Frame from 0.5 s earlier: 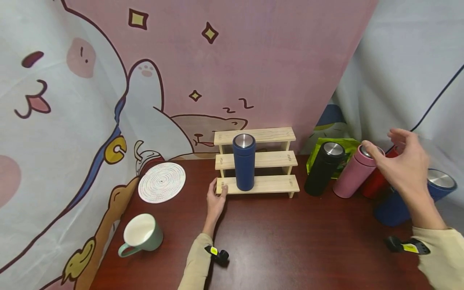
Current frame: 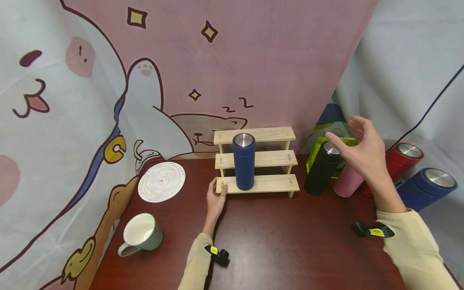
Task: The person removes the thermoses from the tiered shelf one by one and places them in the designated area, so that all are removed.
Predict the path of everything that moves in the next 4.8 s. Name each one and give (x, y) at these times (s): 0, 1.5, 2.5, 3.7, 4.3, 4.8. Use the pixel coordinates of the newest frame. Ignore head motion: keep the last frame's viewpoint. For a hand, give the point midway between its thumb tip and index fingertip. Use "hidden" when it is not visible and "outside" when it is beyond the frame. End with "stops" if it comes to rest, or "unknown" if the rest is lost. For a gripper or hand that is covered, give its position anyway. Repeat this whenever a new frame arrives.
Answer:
dark blue thermos with steel top: (244, 163) (244, 163) (245, 166) (264, 174) (283, 179) (307, 178)
right hand: (348, 125) (257, 142) (248, 151) (269, 161) (292, 162) (322, 160)

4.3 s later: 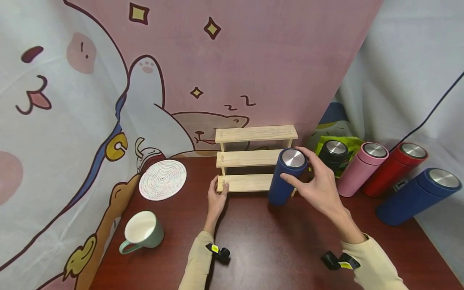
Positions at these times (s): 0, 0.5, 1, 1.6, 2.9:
dark blue thermos with steel top: (285, 178) (310, 177) (335, 182) (362, 189) (378, 196)
right hand: (295, 162) (325, 159) (353, 163) (383, 171) (403, 179)

